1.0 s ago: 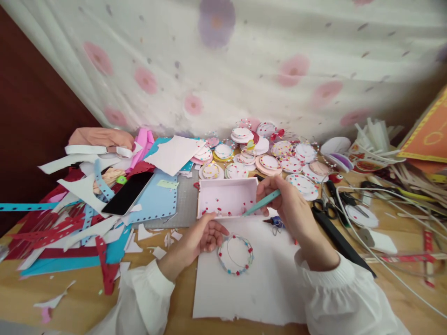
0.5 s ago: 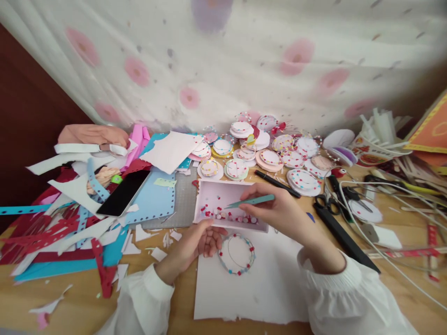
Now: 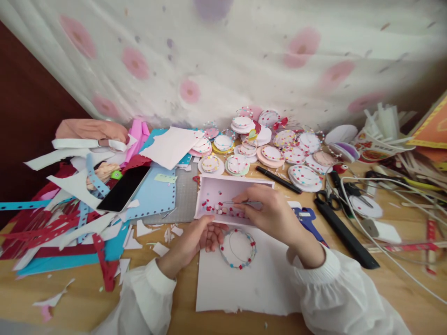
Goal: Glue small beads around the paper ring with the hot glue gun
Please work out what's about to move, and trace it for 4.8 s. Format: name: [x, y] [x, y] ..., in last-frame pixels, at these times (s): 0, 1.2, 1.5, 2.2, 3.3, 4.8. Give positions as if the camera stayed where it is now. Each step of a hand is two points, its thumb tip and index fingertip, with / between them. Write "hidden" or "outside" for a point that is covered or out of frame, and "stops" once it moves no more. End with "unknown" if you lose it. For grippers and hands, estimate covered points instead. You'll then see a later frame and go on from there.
teal tweezers: [243, 204] [241, 205] [238, 207] [242, 200] [264, 237] [268, 234]
left hand: [215, 215]/[225, 235] [215, 214]/[227, 233] [215, 215]/[226, 233] [214, 209]/[224, 231] [227, 231]/[230, 231] [228, 229]/[230, 236]
right hand: [238, 204]/[237, 206] [236, 205]/[233, 207] [235, 206]/[231, 210] [244, 200]/[237, 203] [259, 237]/[260, 237] [262, 233]/[263, 233]

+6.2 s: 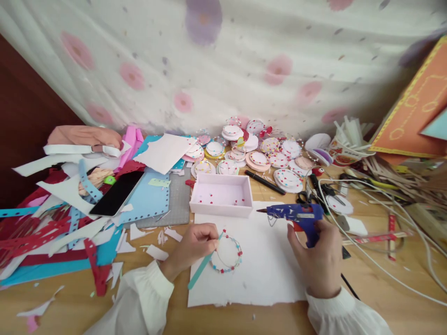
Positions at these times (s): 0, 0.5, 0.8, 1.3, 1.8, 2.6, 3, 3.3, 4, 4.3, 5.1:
teal tweezers: [205, 262] [206, 265] [208, 265] [208, 266] [208, 265] [208, 265] [206, 266] [204, 260] [209, 258] [270, 224] [256, 231]
blue hot glue gun: [302, 217] [270, 225] [269, 225] [268, 226] [268, 226] [268, 227] [286, 221] stops
left hand: [215, 244]/[208, 248] [216, 247]/[207, 248] [216, 248]/[208, 248] [216, 248]/[208, 249] [216, 249]/[208, 250] [216, 248]/[208, 250] [215, 247]/[205, 249] [213, 238]/[203, 244] [214, 229]/[203, 243] [214, 230]/[209, 243] [220, 238]/[220, 246]
right hand: [288, 223]/[307, 219] [265, 234]/[272, 230] [266, 233]/[272, 229] [266, 232]/[272, 230] [266, 233]/[271, 230] [265, 232]/[272, 231] [279, 231]/[290, 223] [280, 237]/[285, 226] [213, 253]/[202, 250] [259, 223]/[262, 223] [251, 231]/[251, 231]

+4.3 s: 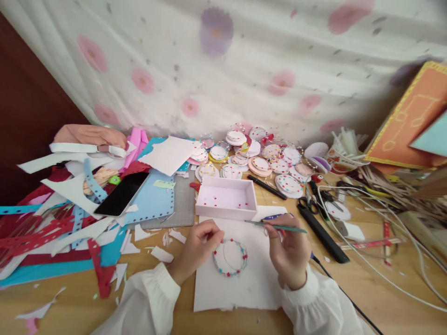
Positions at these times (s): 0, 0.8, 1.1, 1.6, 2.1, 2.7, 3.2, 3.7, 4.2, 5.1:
teal tweezers: [277, 226] [263, 233] [263, 234] [262, 234] [263, 234] [265, 235] [277, 233] [279, 234] [273, 231] [268, 227]
left hand: [222, 231]/[217, 245] [227, 240]/[227, 248] [226, 240]/[226, 248] [227, 239]/[228, 248] [227, 239]/[228, 248] [227, 239]/[227, 249] [241, 256]/[248, 252] unknown
right hand: [267, 226]/[270, 226] [257, 234]/[258, 233] [258, 234]/[258, 234] [257, 235]/[257, 233] [256, 236]/[257, 235] [257, 236]/[258, 234] [270, 233]/[270, 231] [269, 235]/[271, 234] [265, 232]/[267, 231] [258, 223]/[262, 220]

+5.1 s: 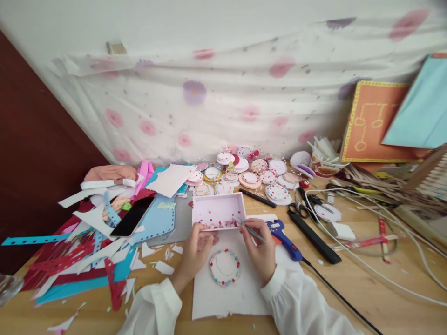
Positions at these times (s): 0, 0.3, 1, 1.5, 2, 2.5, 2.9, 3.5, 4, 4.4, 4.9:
teal tweezers: [252, 232] [254, 233] [222, 215] [247, 226] [248, 237] [244, 241] [243, 241] [246, 240] [246, 241] [245, 240] [209, 259]
left hand: [213, 236]/[208, 233] [214, 237]/[210, 234] [212, 241]/[210, 238] [213, 238]/[212, 230] [217, 238]/[219, 238] [219, 239]/[222, 242] [219, 238]/[220, 246] [219, 237]/[223, 244] [219, 237]/[223, 245] [217, 238]/[222, 246] [210, 234]/[211, 249]
right hand: [244, 229]/[246, 227] [246, 231]/[247, 228] [217, 213]/[216, 216] [240, 224]/[239, 223] [244, 236]/[246, 238] [238, 241]/[239, 241] [239, 241]/[239, 240] [241, 240]/[241, 239] [242, 241]/[242, 240] [246, 242]/[241, 242] [226, 267]/[211, 265]

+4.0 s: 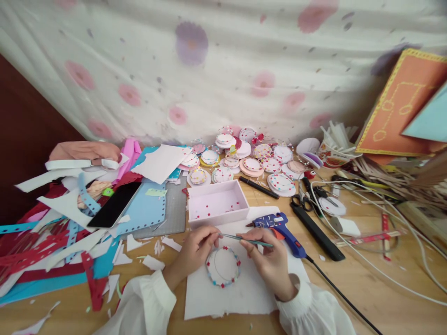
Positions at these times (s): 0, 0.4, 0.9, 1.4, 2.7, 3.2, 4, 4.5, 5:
teal tweezers: [248, 240] [249, 242] [205, 261] [197, 261] [201, 266] stops
blue hot glue gun: [279, 227] [279, 227] [279, 227] [276, 225] [261, 226] stops
left hand: [216, 233]/[220, 240] [215, 236]/[219, 244] [206, 231]/[207, 249] [211, 236]/[204, 253] [217, 245]/[207, 260] stops
right hand: [243, 240]/[244, 239] [249, 244]/[245, 246] [226, 275]/[208, 272] [273, 239]/[287, 229] [257, 235]/[266, 229] stops

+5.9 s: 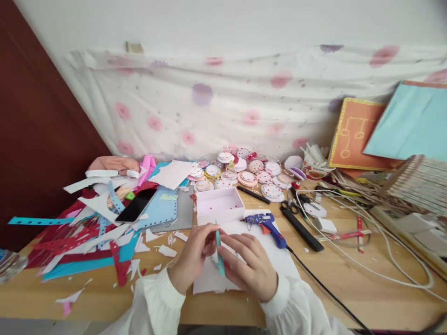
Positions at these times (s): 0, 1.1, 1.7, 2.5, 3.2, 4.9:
teal tweezers: [219, 251] [245, 223] [241, 224] [241, 224] [251, 220] hidden
beaded paper ring: [217, 260] [225, 248] [224, 249] [224, 248] [226, 236] [228, 244]
left hand: [219, 226]/[219, 238] [217, 236]/[214, 242] [216, 238]/[212, 243] [217, 238]/[212, 243] [215, 228]/[211, 240] [184, 269]/[182, 285]
right hand: [230, 258]/[219, 250] [241, 224]/[239, 224] [238, 225]/[235, 224] [237, 226]/[234, 225] [244, 222]/[244, 217] unknown

